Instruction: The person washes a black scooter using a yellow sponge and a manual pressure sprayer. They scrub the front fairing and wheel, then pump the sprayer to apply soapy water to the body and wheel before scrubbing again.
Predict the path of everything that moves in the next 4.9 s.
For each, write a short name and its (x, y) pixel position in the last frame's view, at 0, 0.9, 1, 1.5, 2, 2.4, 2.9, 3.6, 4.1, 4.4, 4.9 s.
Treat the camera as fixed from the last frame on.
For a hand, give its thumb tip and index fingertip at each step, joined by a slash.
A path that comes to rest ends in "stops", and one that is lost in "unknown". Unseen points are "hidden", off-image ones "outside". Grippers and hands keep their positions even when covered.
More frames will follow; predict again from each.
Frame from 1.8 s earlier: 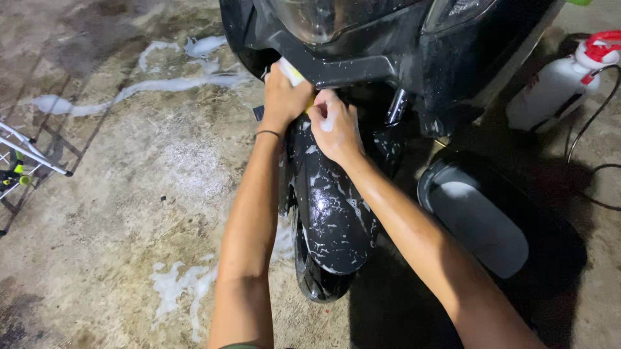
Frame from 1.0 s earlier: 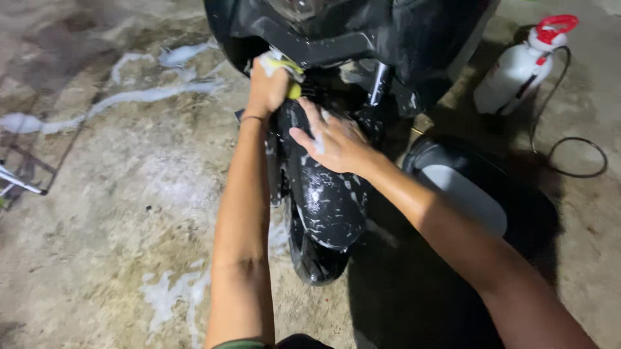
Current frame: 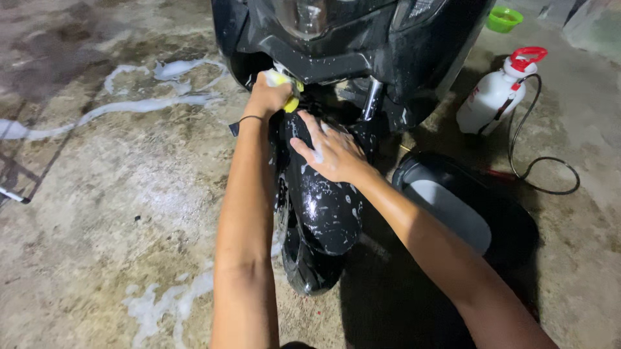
yellow sponge: (286, 89) (406, 164) (424, 186) (475, 230) (441, 242) (472, 252) (449, 211) (330, 191) (333, 191) (314, 180) (213, 162)
black scooter front wheel with fender: (323, 199) (323, 199) (323, 199) (323, 199) (323, 199) (323, 199) (323, 199) (247, 229) (239, 226) (238, 218) (211, 207)
left hand: (289, 84)/(278, 77) (417, 185)/(381, 126) (450, 211)/(413, 152) (471, 254)/(465, 205) (423, 262)/(420, 242) (456, 257)/(461, 238) (458, 251)/(464, 185) (368, 216)/(307, 169) (365, 220)/(318, 166) (347, 213)/(301, 154) (245, 189)/(198, 133)
right hand: (293, 142)/(304, 109) (409, 169)/(400, 159) (441, 171)/(424, 161) (477, 229)/(475, 213) (438, 260)/(449, 235) (480, 252)/(486, 239) (441, 242)/(452, 219) (341, 190)/(334, 184) (314, 181)/(308, 178) (298, 176)/(292, 175) (250, 177)/(287, 170)

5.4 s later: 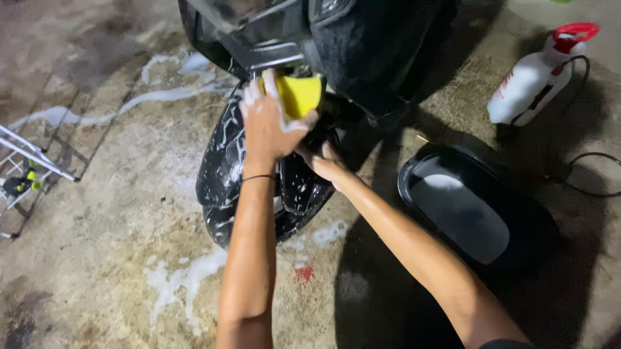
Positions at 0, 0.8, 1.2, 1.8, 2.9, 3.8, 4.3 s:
yellow sponge: (295, 96) (301, 100) (311, 95) (326, 99) (327, 97) (338, 97) (334, 92)
black scooter front wheel with fender: (260, 170) (257, 172) (262, 168) (273, 171) stops
left hand: (315, 115)/(267, 69) (329, 112)/(315, 113) (320, 107)/(299, 94) (310, 96)/(308, 82) (320, 92)/(306, 93) (301, 96)/(299, 92) (303, 93)/(302, 96)
right hand: (294, 143)/(310, 143) (285, 150)/(312, 137) (300, 149)/(310, 126) (336, 105)/(347, 95) (347, 83)/(341, 87) (327, 87)/(328, 86) (317, 87)/(319, 82)

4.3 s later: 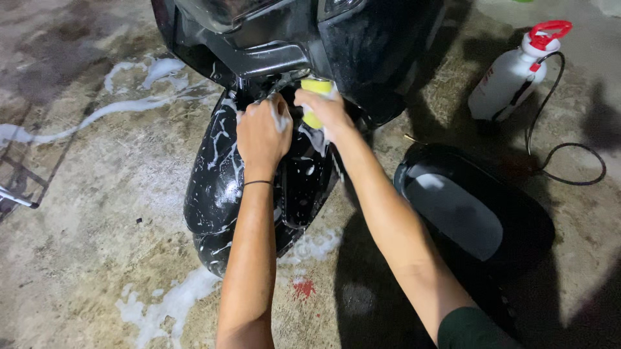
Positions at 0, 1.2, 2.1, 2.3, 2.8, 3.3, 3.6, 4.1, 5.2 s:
yellow sponge: (314, 101) (314, 102) (319, 101) (330, 99) (285, 140) (277, 148) (275, 144) (266, 177) (285, 128)
black scooter front wheel with fender: (254, 186) (254, 186) (266, 175) (272, 173) (267, 190) (282, 201) (282, 201) (264, 202) (264, 202)
left hand: (284, 104)/(283, 106) (286, 105)/(281, 108) (241, 119)/(208, 114) (244, 122)/(217, 112) (256, 135)/(225, 130) (241, 131)/(252, 135) (249, 116)/(251, 104) (226, 133)/(250, 115) (232, 133)/(240, 125)
right hand: (296, 95)/(298, 91) (295, 89)/(298, 92) (296, 98)/(301, 91) (307, 95)/(333, 73) (260, 150)/(267, 115) (269, 175)/(265, 123) (271, 171)/(262, 124) (267, 201)/(256, 177) (274, 135)/(276, 112)

